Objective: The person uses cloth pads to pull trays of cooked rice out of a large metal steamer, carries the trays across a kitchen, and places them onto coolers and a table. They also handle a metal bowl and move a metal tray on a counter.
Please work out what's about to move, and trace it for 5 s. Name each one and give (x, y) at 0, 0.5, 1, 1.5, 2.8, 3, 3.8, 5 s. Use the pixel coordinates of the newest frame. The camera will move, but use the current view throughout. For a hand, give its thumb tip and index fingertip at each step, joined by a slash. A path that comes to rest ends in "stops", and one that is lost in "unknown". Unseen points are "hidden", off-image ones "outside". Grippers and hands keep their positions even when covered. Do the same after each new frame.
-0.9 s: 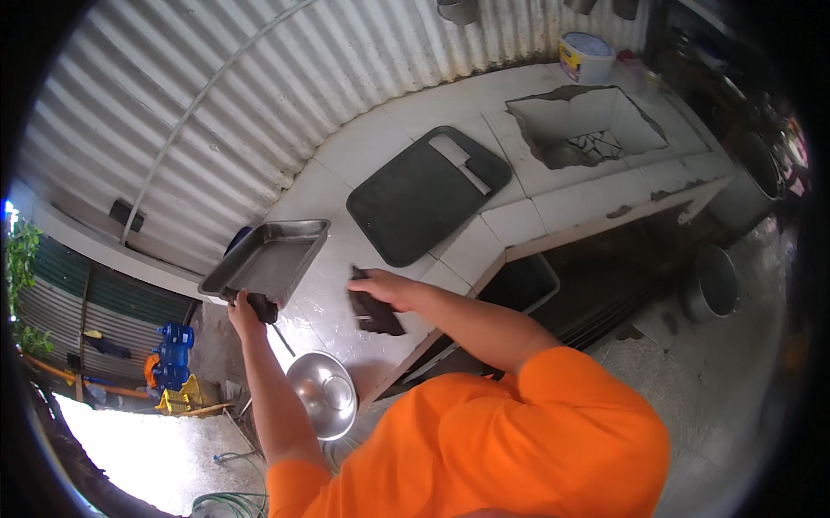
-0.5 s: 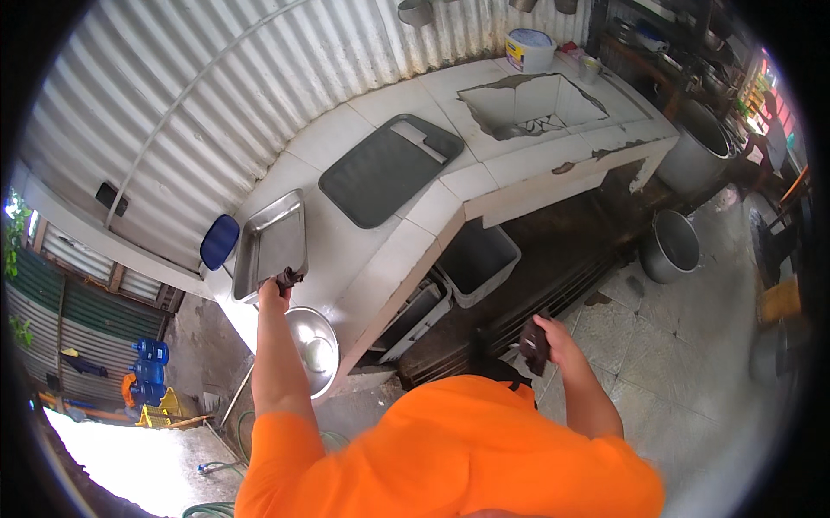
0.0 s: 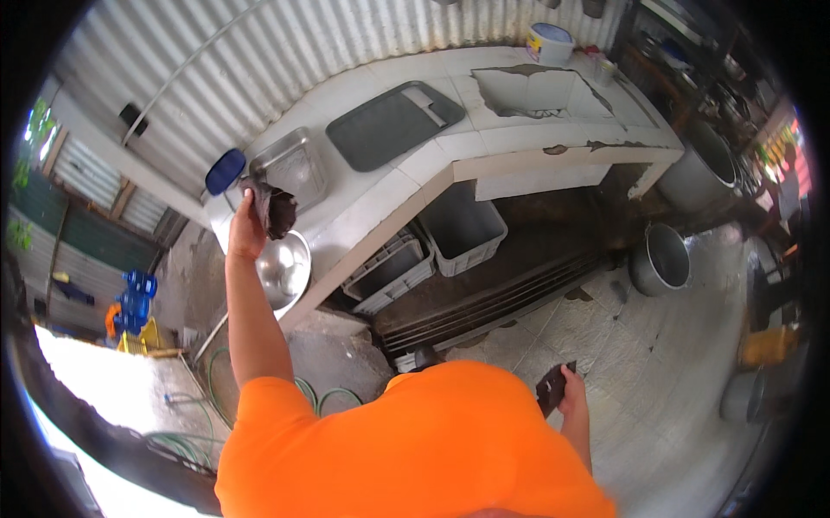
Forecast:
round steel bowl: (281, 269) (281, 269) (277, 266) (339, 243) (717, 474) (714, 485) hidden hidden
dark brown cloth pad: (274, 208) (359, 350) (267, 311) (307, 290) (739, 426) (737, 435) hidden hidden
dark brown cloth pad: (552, 387) (597, 395) (578, 381) (584, 430) (690, 493) (688, 500) hidden hidden
left hand: (252, 191)/(272, 188) (338, 334)/(357, 335) (251, 297)/(257, 299) (310, 276)/(307, 272) (744, 425)/(737, 427) (742, 436)/(733, 436) unknown
right hand: (565, 365)/(559, 369) (608, 376)/(602, 379) (587, 363)/(583, 365) (594, 417)/(590, 418) (696, 494)/(697, 494) (692, 502)/(693, 503) unknown

